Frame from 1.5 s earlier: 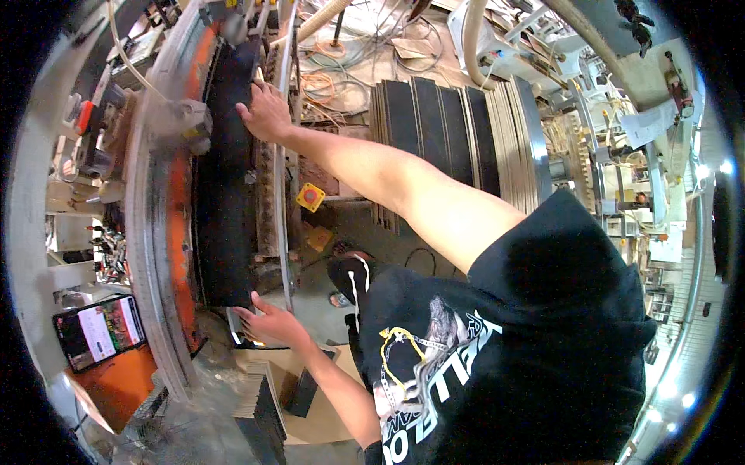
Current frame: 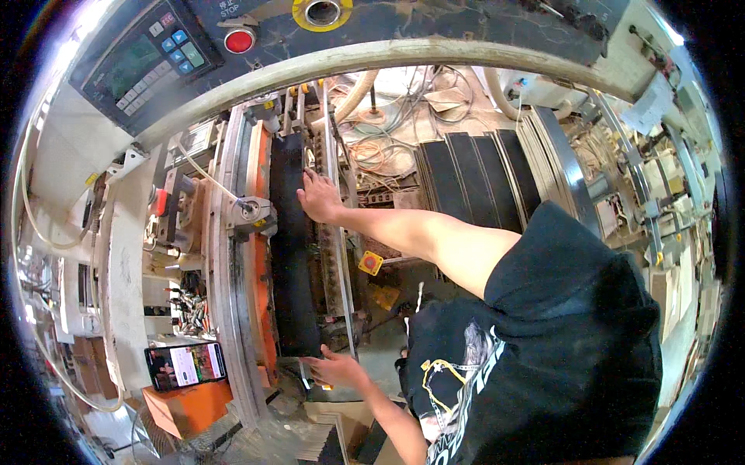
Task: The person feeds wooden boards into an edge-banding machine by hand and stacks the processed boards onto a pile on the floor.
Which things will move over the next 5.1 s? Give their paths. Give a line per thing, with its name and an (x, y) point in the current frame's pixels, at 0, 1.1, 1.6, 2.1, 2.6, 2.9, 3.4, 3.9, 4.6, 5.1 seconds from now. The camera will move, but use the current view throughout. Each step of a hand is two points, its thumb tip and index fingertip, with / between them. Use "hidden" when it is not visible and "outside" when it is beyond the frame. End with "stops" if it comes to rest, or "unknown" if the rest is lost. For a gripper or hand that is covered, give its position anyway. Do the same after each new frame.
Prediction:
long black wooden board: (292, 242) (290, 247) (300, 259) (288, 257) (303, 237) (291, 259) (370, 243) (389, 234) (486, 204) (483, 194)
left hand: (321, 348)/(298, 361) (322, 351)/(301, 362) (330, 345)/(309, 357) (324, 345)/(304, 357) (328, 336)/(306, 338) (324, 342)/(313, 335) (325, 338)/(311, 328) (402, 321)/(384, 309) (398, 331)/(389, 325) (366, 395)/(366, 396)
right hand: (298, 191)/(306, 175) (296, 194)/(303, 177) (306, 189)/(312, 171) (299, 189)/(305, 171) (317, 221)/(319, 208) (307, 236)/(318, 245) (381, 225)/(383, 226) (405, 234)/(406, 236) (468, 232)/(491, 210) (459, 246)/(463, 236)

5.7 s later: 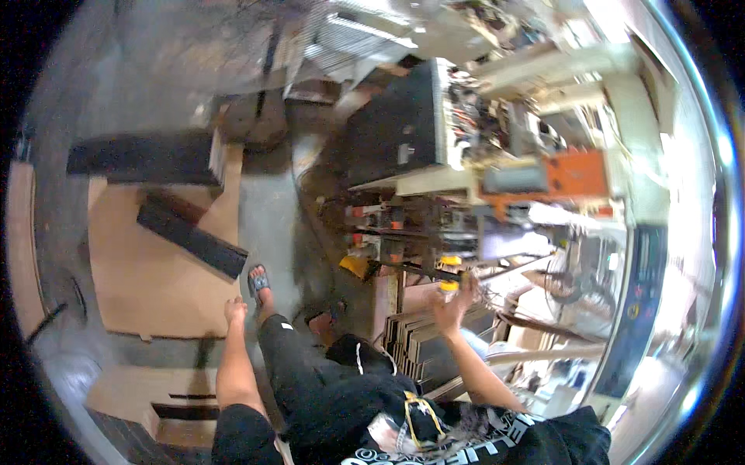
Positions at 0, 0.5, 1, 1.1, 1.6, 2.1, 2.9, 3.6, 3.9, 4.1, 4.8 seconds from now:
long black wooden board: (191, 237) (182, 241) (178, 245) (188, 246) (207, 254) (293, 302) (456, 217) (473, 218) (475, 245) (476, 249) (487, 254)
left hand: (238, 293)/(242, 301) (231, 262)/(224, 283) (221, 280)/(221, 289) (223, 282)/(226, 287) (220, 296)/(229, 288) (316, 319)/(320, 309) (415, 269)/(393, 253) (454, 281)/(436, 254) (441, 283)/(428, 265) (445, 287)/(435, 266) (452, 289)/(445, 268)
right hand: (433, 292)/(468, 277) (454, 295)/(489, 277) (463, 297)/(490, 280) (457, 294)/(488, 277) (400, 310)/(436, 287) (405, 342)/(398, 328) (513, 245)/(505, 242) (517, 240)/(518, 246) (513, 251)/(516, 257) stops

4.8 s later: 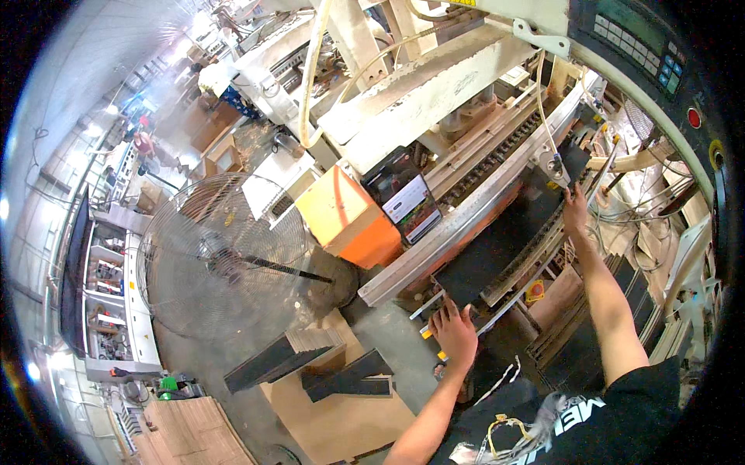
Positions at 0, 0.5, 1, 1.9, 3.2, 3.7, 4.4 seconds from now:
long black wooden board: (514, 230) (514, 232) (516, 228) (515, 230) (515, 221) (516, 224) (552, 272)
left hand: (468, 305)/(446, 295) (468, 304)/(445, 294) (464, 302)/(443, 294) (462, 304)/(443, 296) (465, 300)/(444, 292) (473, 295)/(453, 278) (472, 306)/(463, 281)
right hand: (566, 189)/(577, 183) (565, 186)/(575, 183) (562, 187)/(572, 183) (553, 199)/(564, 197) (553, 196)/(564, 190) (533, 213)/(534, 212) (569, 269)/(564, 269)

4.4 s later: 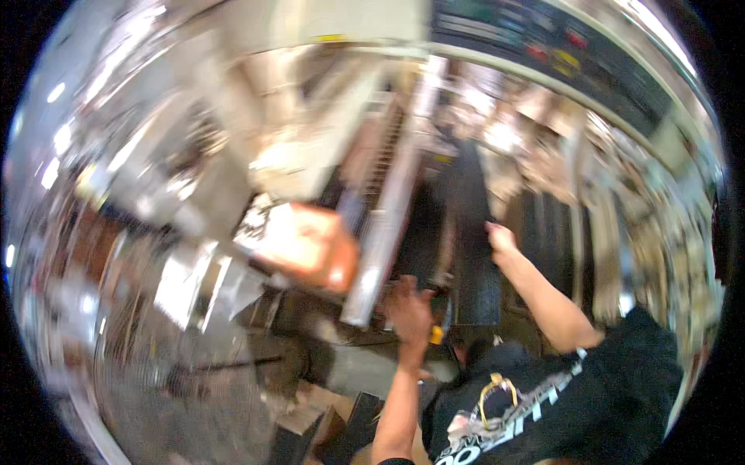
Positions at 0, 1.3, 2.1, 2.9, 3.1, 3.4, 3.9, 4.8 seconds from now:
long black wooden board: (475, 232) (576, 270) hidden hidden hidden hidden hidden hidden
long black wooden board: (351, 432) (351, 432) (351, 432) (348, 425) (340, 443) outside (396, 406) (448, 201)
left hand: (431, 292)/(411, 276) (454, 373)/(447, 372) (425, 415)/(432, 415) (364, 407)/(368, 402) (371, 418)/(373, 415) (395, 427)/(392, 424) outside/(346, 456) (417, 309)/(385, 311)
right hand: (487, 221)/(483, 225) (571, 285)/(585, 278) (452, 329)/(434, 306) (460, 317)/(447, 288) (450, 328)/(432, 301) (409, 412)/(402, 390) (426, 341)/(422, 337) (429, 192)/(433, 192)

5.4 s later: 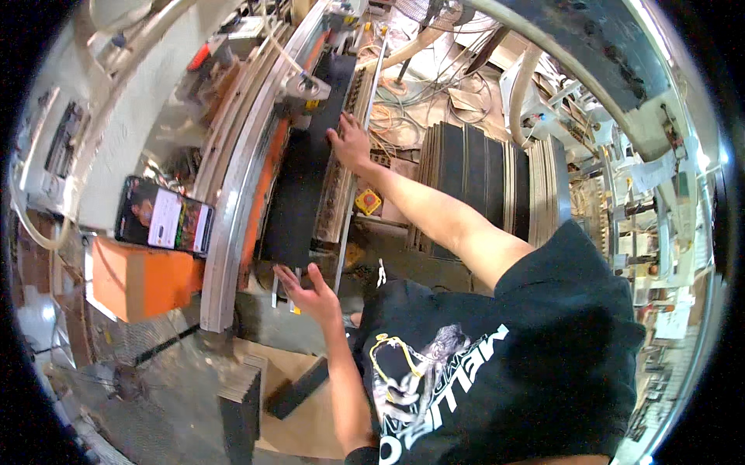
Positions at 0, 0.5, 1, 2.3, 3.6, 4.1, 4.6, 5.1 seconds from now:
long black wooden board: (306, 160) (313, 171) (319, 172) (321, 157) (305, 162) (313, 146) (378, 180) (476, 182)
left hand: (312, 267)/(278, 268) (327, 250)/(296, 254) (333, 246)/(313, 245) (324, 243)/(302, 244) (304, 261)/(282, 263) (306, 253)/(275, 247) (301, 255)/(283, 239) (444, 249)/(427, 239)
right hand: (330, 131)/(344, 116) (358, 125)/(348, 113) (368, 111)/(362, 98) (355, 111)/(360, 96) (326, 129)/(339, 115) (317, 150)/(319, 156) (382, 164)/(380, 171) (473, 186)/(472, 194)

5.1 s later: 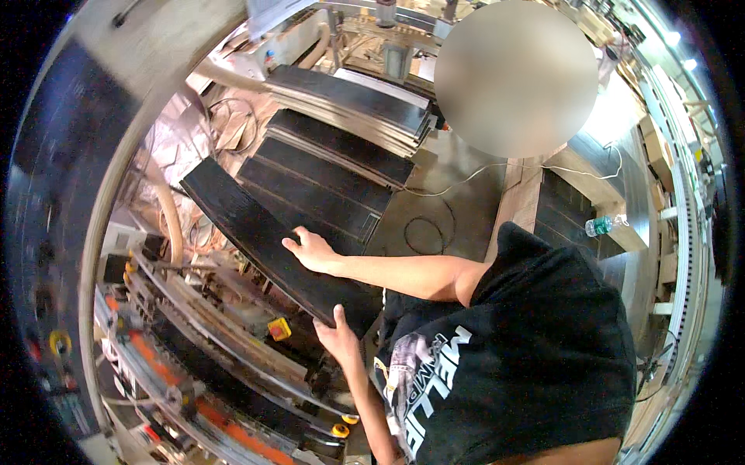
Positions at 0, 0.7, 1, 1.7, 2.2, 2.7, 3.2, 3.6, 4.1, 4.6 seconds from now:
long black wooden board: (277, 246) (311, 153) (322, 151) hidden hidden hidden hidden hidden hidden hidden
long black wooden board: (446, 398) (446, 398) (446, 398) (446, 398) (435, 373) (446, 410) (400, 435) (336, 403) (251, 386) (233, 380)
left hand: (336, 308)/(324, 311) (373, 295)/(367, 298) (411, 349)/(414, 346) (430, 329)/(432, 322) (421, 335)/(431, 327) (439, 360)/(435, 353) (411, 388)/(399, 377) (427, 438)/(425, 430) (351, 430)/(364, 438) (310, 403)/(319, 433)
right hand: (284, 243)/(297, 230) (337, 172)/(337, 152) (334, 165)/(329, 156) (380, 303)/(373, 306) (402, 307)/(395, 303) (418, 359)/(399, 354) (393, 385)/(381, 381) (248, 354)/(250, 349) (218, 364)/(215, 352) (205, 347)/(194, 326)

